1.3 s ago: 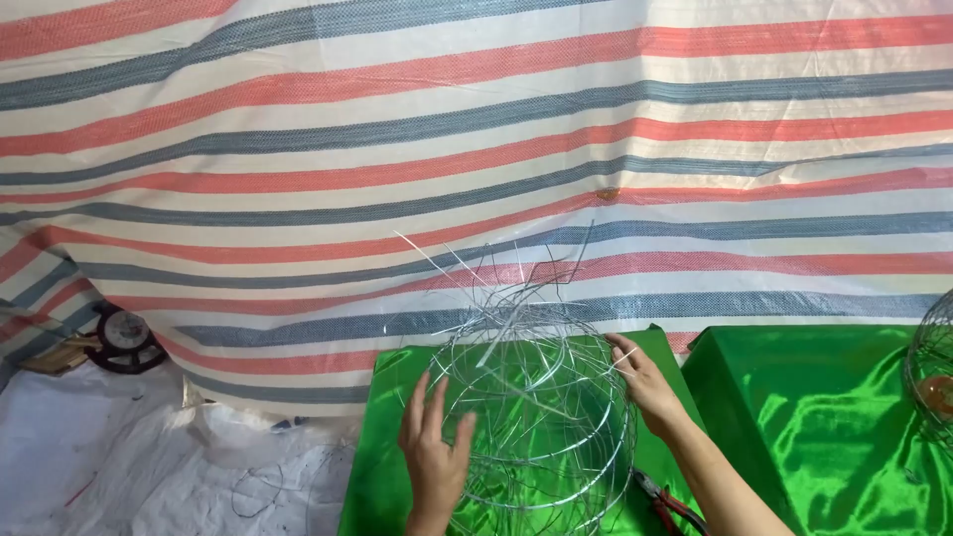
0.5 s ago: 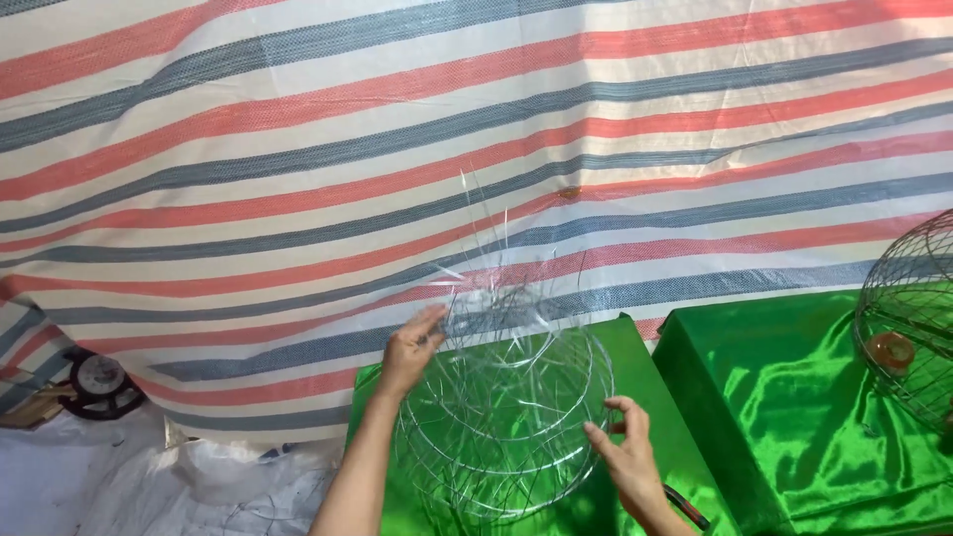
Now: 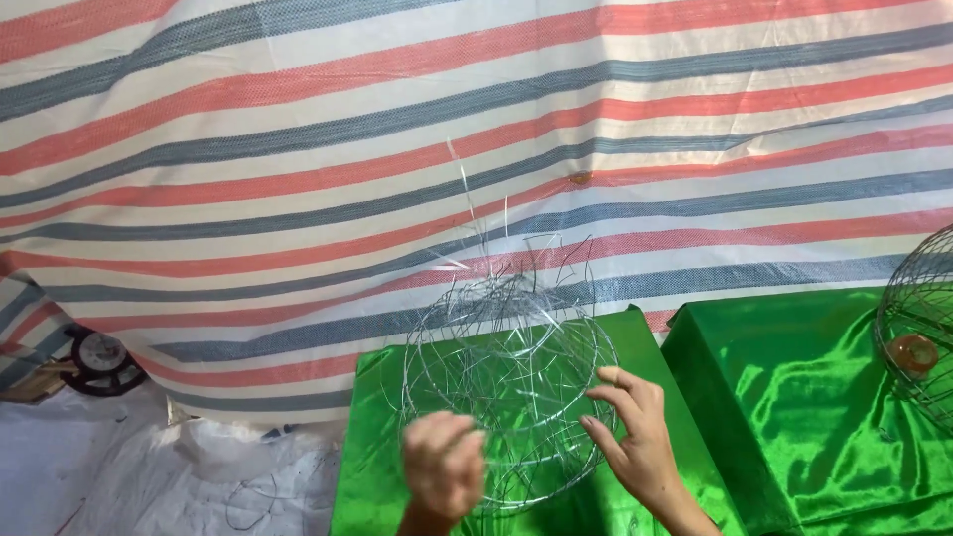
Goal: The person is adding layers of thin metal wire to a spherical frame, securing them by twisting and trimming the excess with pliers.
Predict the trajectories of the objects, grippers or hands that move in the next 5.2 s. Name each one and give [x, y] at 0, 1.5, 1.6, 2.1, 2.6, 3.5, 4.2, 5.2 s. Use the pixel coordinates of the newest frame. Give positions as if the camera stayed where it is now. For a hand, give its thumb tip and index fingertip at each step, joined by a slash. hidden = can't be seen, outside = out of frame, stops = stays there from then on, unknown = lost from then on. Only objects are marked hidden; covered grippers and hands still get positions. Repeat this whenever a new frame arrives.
left hand: [475, 441]/[476, 432] [500, 405]/[493, 409] [501, 406]/[500, 400] [525, 414]/[505, 399] [522, 432]/[507, 416] [490, 456]/[486, 447] [513, 427]/[512, 438] [486, 407]/[479, 408]
right hand: [582, 419]/[586, 394] [530, 402]/[533, 387] [531, 403]/[533, 391] [532, 403]/[537, 392] [530, 414]/[535, 403] [546, 427]/[547, 425] [553, 421]/[551, 424] [550, 421]/[560, 429]

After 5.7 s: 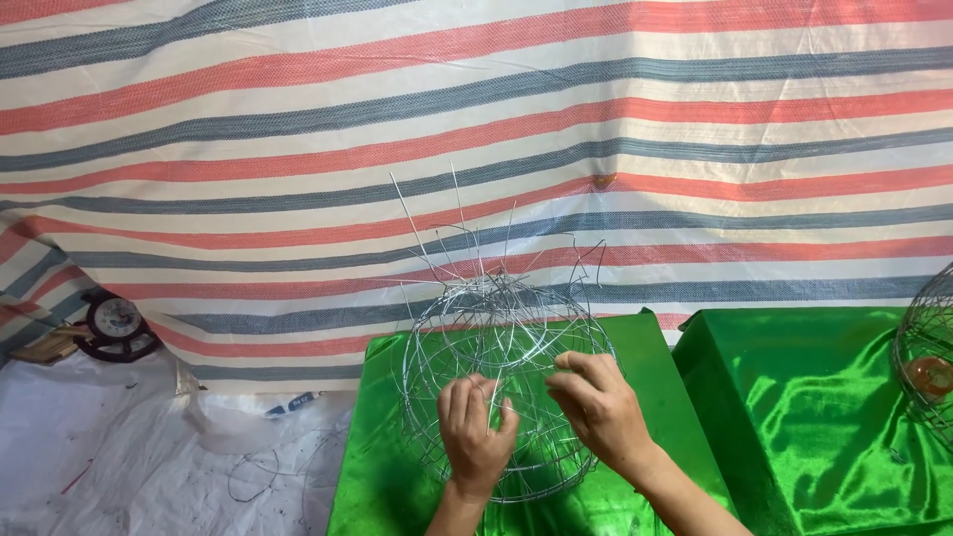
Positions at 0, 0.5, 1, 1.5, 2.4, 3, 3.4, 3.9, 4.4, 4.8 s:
left hand: [502, 397]/[493, 383] [506, 392]/[493, 386] [498, 398]/[494, 382] [513, 421]/[488, 442] [459, 414]/[435, 393] [512, 440]/[494, 432] [498, 420]/[477, 407] [480, 414]/[478, 397] [480, 417]/[472, 403] [494, 422]/[489, 378]
right hand: [549, 390]/[551, 379] [567, 370]/[569, 353] [544, 376]/[555, 345] [548, 366]/[549, 362] [546, 366]/[550, 364] [537, 403]/[547, 376] [538, 413]/[539, 392] [534, 412]/[541, 374] [492, 391]/[511, 362] [514, 356]/[523, 361]

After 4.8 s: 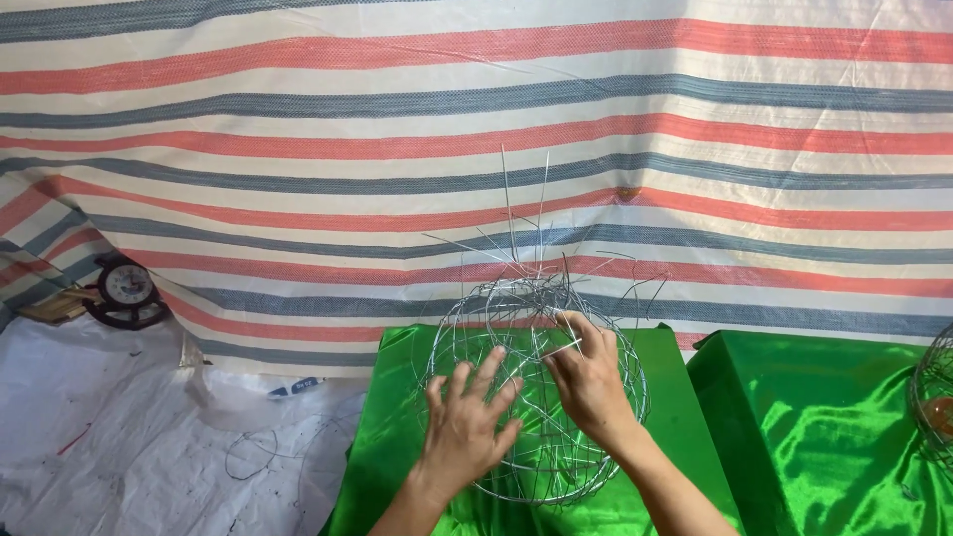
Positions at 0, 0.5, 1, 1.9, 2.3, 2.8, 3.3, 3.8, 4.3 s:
left hand: [519, 422]/[517, 378] [508, 467]/[512, 433] [531, 342]/[508, 292] [506, 342]/[509, 262] [508, 338]/[510, 263] [507, 333]/[501, 269] [535, 448]/[527, 417] [558, 434]/[527, 376] [564, 430]/[530, 378]
right hand: [544, 358]/[552, 364] [534, 361]/[534, 349] [545, 350]/[544, 346] [530, 318]/[537, 318] [532, 348]/[526, 345] [525, 345]/[527, 348] [526, 355]/[531, 356] [528, 354]/[531, 352] [538, 368]/[540, 371]

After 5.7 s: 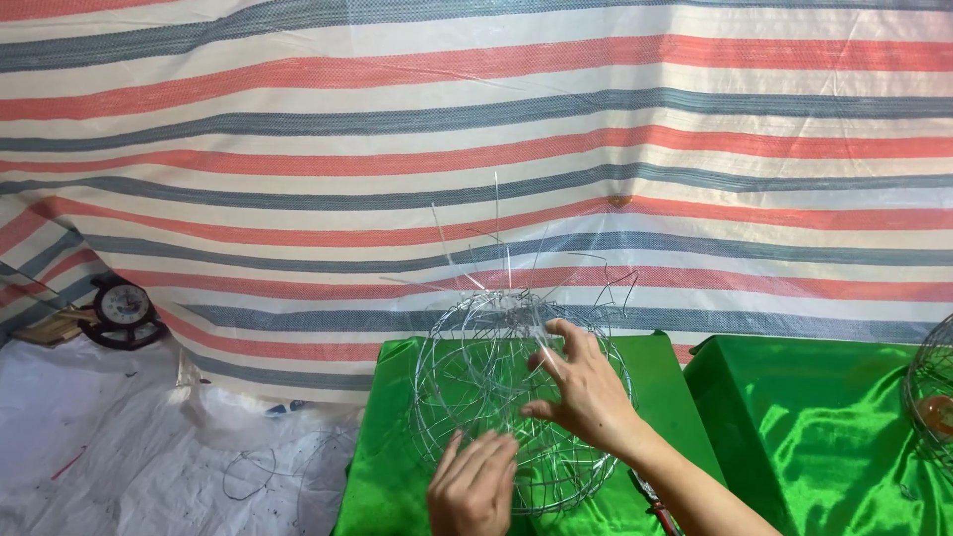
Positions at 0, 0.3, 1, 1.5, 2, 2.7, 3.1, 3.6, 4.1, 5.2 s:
spherical silver wire frame with loose ends: [523, 400] [524, 405] [535, 397] [541, 391] [539, 390] [542, 394] [537, 397] [536, 406] [533, 409] [523, 409]
left hand: [516, 459]/[514, 442] [448, 449]/[446, 438] [430, 380]/[432, 359] [487, 365]/[478, 323] [486, 354]/[481, 327] [502, 346]/[508, 337] [468, 328]/[472, 315] [497, 303]/[500, 302] [476, 301]/[487, 306] [452, 307]/[445, 281]
right hand: [522, 416]/[533, 366] [529, 413]/[543, 402] [562, 422]/[562, 408] [550, 435]/[563, 399] [518, 405]/[528, 392] [519, 413]/[539, 425] [514, 425]/[534, 445] [537, 428]/[559, 437] [550, 407]/[576, 422] [530, 425]/[548, 454]

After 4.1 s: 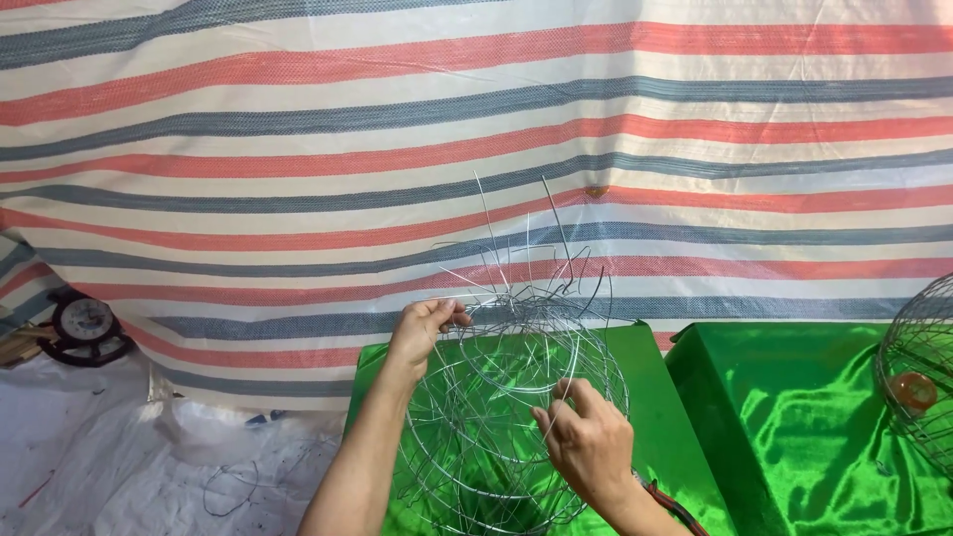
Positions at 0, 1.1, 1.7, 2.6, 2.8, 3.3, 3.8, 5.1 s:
left hand: [453, 304]/[465, 308] [429, 311]/[421, 284] [426, 303]/[422, 278] [430, 304]/[436, 304] [434, 303]/[441, 303] [424, 306]/[433, 314] [429, 302]/[439, 308] [428, 298]/[435, 287]
right hand: [532, 409]/[559, 424] [513, 429]/[532, 458] [529, 427]/[548, 436] [531, 404]/[533, 410] [513, 418]/[522, 420] [523, 416]/[528, 433] [528, 417]/[533, 431] [531, 423]/[540, 430]

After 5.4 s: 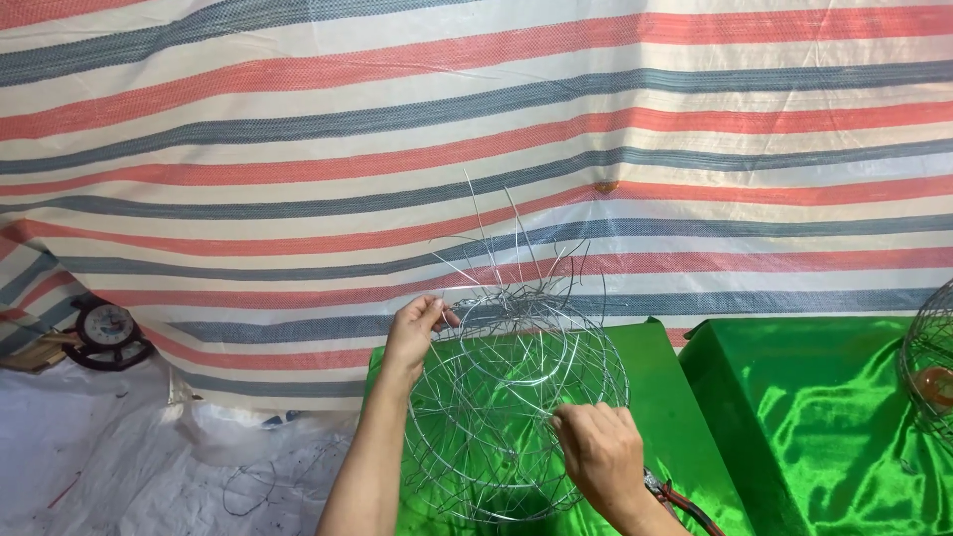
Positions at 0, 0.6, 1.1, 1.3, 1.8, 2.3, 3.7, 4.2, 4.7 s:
left hand: [439, 303]/[449, 305] [441, 302]/[447, 301] [525, 397]/[527, 369] [532, 400]/[531, 383] [529, 407]/[526, 393] [520, 400]/[514, 398] [510, 399]/[509, 392] [510, 394]/[501, 400] [509, 397]/[507, 392]
right hand: [553, 422]/[559, 422] [569, 423]/[574, 421] [565, 416]/[567, 414] [574, 419]/[575, 410] [569, 436]/[570, 430] [571, 415]/[572, 408] [566, 435]/[570, 417] [572, 382]/[577, 375] [564, 414]/[578, 409]

